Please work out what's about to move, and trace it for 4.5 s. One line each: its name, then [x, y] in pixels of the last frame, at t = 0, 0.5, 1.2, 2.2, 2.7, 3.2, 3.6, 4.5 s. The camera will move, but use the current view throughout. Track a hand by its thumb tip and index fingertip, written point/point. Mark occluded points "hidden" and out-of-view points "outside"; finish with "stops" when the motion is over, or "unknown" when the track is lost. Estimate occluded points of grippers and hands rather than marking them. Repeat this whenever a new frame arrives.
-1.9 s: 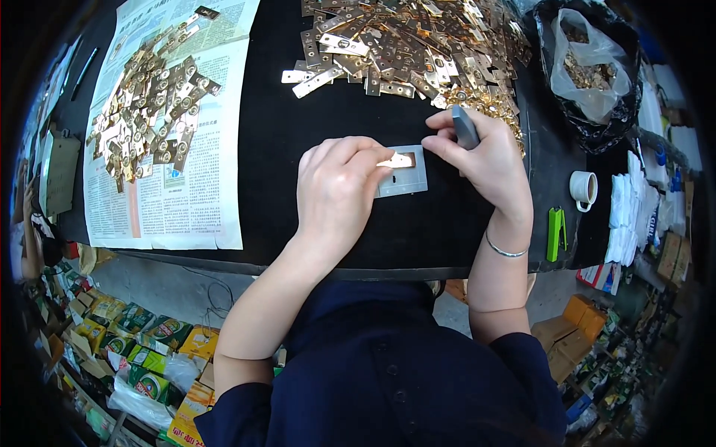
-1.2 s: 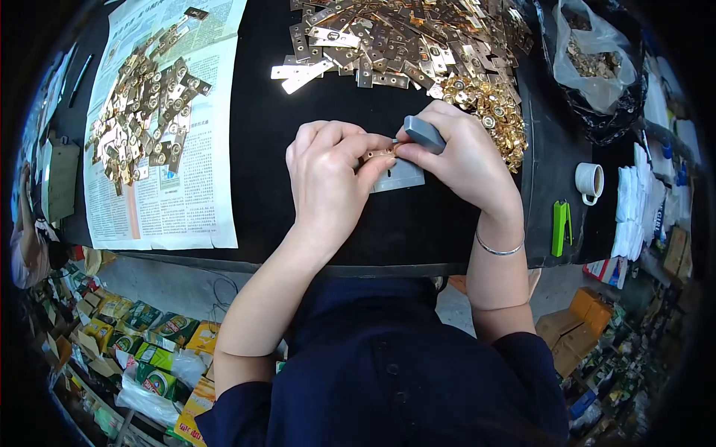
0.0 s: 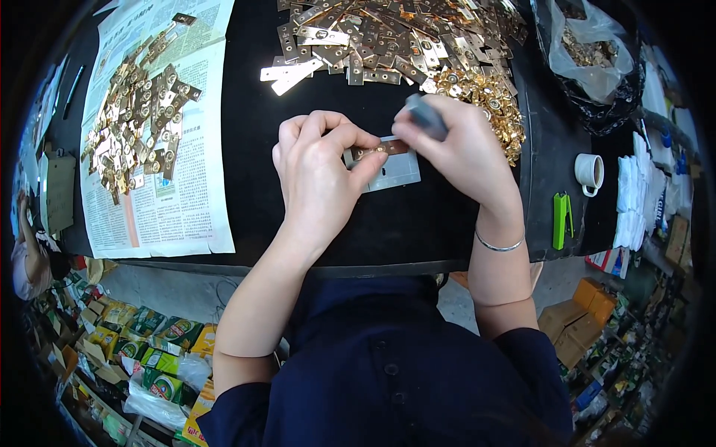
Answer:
gray metal bar tool: [426, 117] [440, 126] [449, 113] [426, 123] [499, 113] [499, 122] [455, 122] [390, 150]
gray slotted base block: [388, 164] [388, 164] [388, 164] [388, 164] [388, 164] [388, 164] [382, 166] [366, 161]
brass strip with holes: [380, 150] [376, 151] [375, 149] [374, 150] [379, 150] [282, 105] hidden hidden
left hand: [375, 157]/[366, 144] [371, 158]/[368, 147] [373, 159]/[365, 143] [372, 162]/[361, 135] [368, 160]/[361, 145] [284, 130]/[266, 115] [368, 197]/[368, 143] [299, 97]/[290, 91]
right hand: [398, 125]/[409, 124] [398, 98]/[406, 126] [407, 78]/[417, 122] [380, 96]/[391, 135] [484, 113]/[499, 110] [482, 123]/[494, 118] [443, 123]/[454, 117] [388, 161]/[384, 143]

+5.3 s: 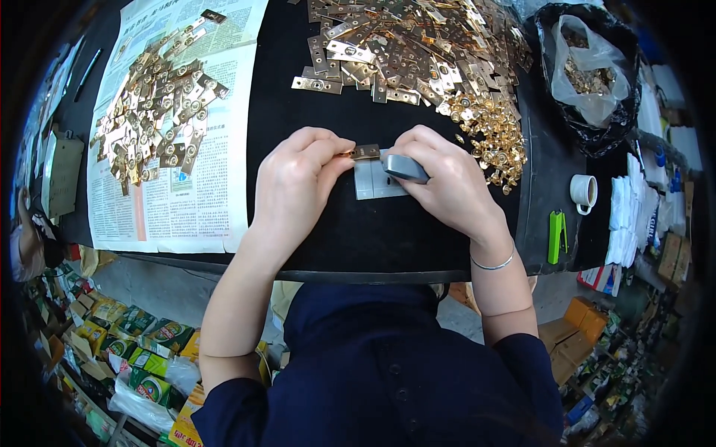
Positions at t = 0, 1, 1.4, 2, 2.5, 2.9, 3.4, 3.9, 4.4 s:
gray metal bar tool: [406, 169] [455, 144] [466, 145] [452, 141] [411, 171] [413, 166] [477, 131] [412, 156] [408, 156]
brass strip with holes: [358, 153] [390, 168] [382, 169] [385, 169] [386, 169] [387, 169] [389, 168] hidden hidden
brass strip with holes: [317, 85] [317, 85] [317, 85] [317, 85] [317, 85] [317, 85] [317, 85] [317, 85] [326, 104]
left hand: [344, 159]/[345, 144] [380, 175]/[380, 158] [379, 176]/[377, 162] [379, 179]/[374, 162] [378, 187]/[378, 147] [378, 189]/[377, 146] [381, 178]/[375, 161] [278, 91]/[264, 86] [318, 113]/[301, 111]
right hand: [400, 173]/[398, 157] [425, 156]/[443, 166] [424, 113]/[426, 144] [408, 118]/[417, 141] [375, 138]/[385, 166] [376, 136]/[385, 163] [464, 129]/[476, 135] [400, 167]/[416, 165] [397, 168]/[407, 159]

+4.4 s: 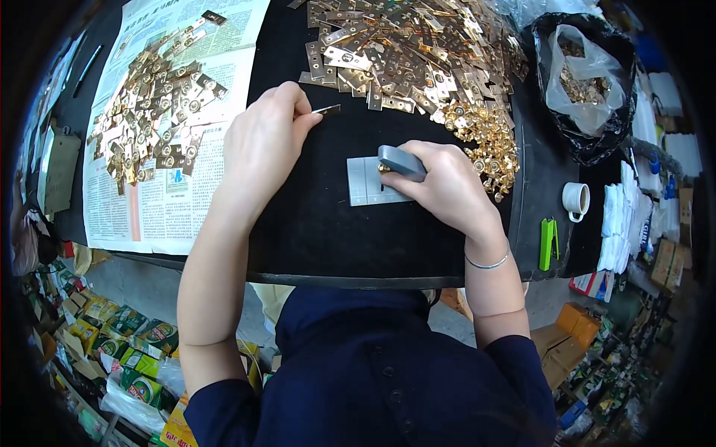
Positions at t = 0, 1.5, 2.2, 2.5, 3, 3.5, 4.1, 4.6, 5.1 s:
gray metal bar tool: [402, 163] [470, 138] [438, 153] [449, 140] [432, 146] [436, 147] [487, 137] [412, 166] [402, 168]
brass strip with holes: [321, 111] [380, 170] [378, 171] [375, 167] [373, 168] [372, 167] [282, 104] hidden hidden
brass strip with holes: [322, 80] [322, 80] [322, 80] [322, 80] [322, 80] [322, 80] [322, 80] [334, 96] [347, 113]
left hand: [314, 119]/[297, 116] [372, 177]/[375, 161] [374, 178]/[371, 161] [373, 179]/[371, 158] [368, 194]/[370, 155] [372, 191]/[369, 157] [284, 136]/[272, 129] [374, 105]/[359, 93] [332, 122]/[327, 119]
right hand: [390, 175]/[400, 166] [418, 135]/[421, 147] [395, 130]/[407, 156] [425, 106]/[424, 144] [394, 121]/[399, 153] [405, 116]/[405, 143] [468, 131]/[476, 134] [407, 169]/[417, 164] [390, 181]/[398, 168]

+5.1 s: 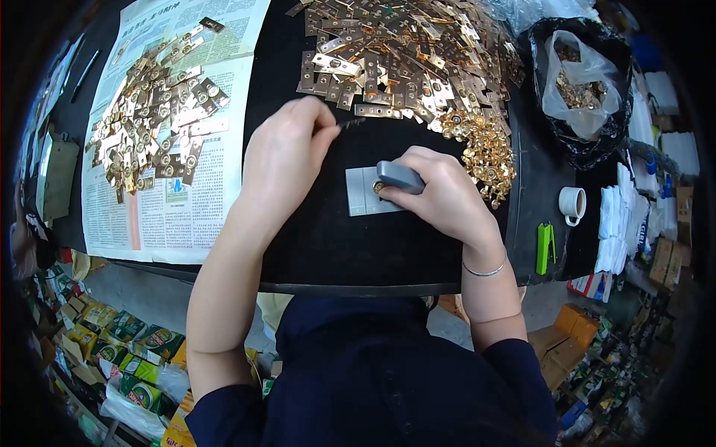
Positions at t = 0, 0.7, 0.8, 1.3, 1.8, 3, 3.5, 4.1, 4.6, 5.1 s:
gray metal bar tool: [399, 178] [417, 168] [433, 159] [431, 159] [428, 175] [394, 197] [401, 188] [495, 206] [399, 172] [360, 190]
brass strip with holes: [345, 124] [370, 178] [372, 185] [379, 187] [363, 188] hidden hidden [261, 123] hidden hidden
left hand: [330, 133]/[325, 129] [351, 186]/[353, 171] [362, 190]/[365, 175] [371, 195]/[374, 178] [367, 192]/[362, 180] [359, 197]/[360, 178] [363, 200]/[357, 179] [270, 146]/[256, 144] [337, 103]/[325, 91] [325, 114]/[314, 111]
right hand: [387, 190]/[395, 178] [391, 182]/[395, 168] [402, 168]/[405, 157] [405, 162]/[411, 158] [383, 152]/[393, 174] [355, 163]/[368, 187] [363, 157]/[370, 178] [477, 199]/[487, 194] [395, 178]/[403, 169] [366, 199]/[376, 187]

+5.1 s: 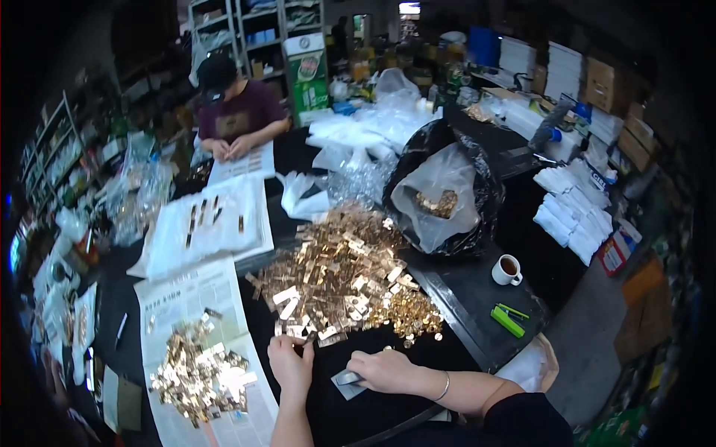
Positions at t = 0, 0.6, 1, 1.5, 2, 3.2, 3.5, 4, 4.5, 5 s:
brass strip with holes: [300, 341] [305, 339] [314, 346] stops

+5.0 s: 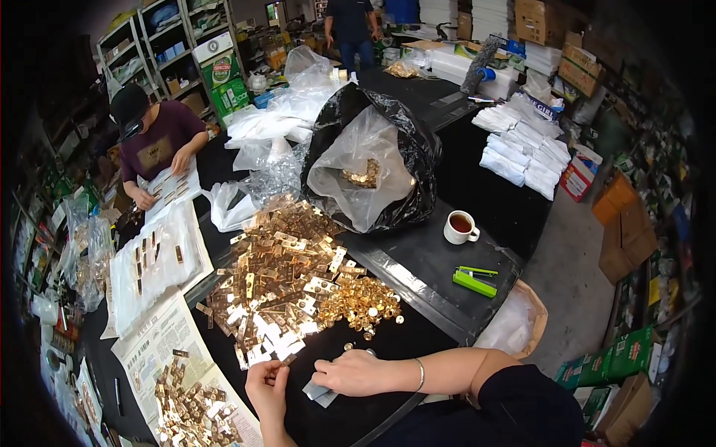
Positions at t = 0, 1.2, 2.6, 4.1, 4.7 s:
gray metal bar tool: [319, 390] [343, 336] [344, 336] [325, 357] [318, 377]
brass strip with holes: [286, 361] [303, 391] [331, 382] [328, 377] hidden
left hand: [285, 369]/[279, 367] [300, 397]/[293, 391] [332, 388]/[323, 383] [329, 384]/[321, 379] [334, 387]/[315, 377]
right hand: [331, 383]/[327, 379] [322, 352]/[331, 350] [326, 354]/[333, 349] [299, 366]/[321, 371] [292, 376]/[314, 383]

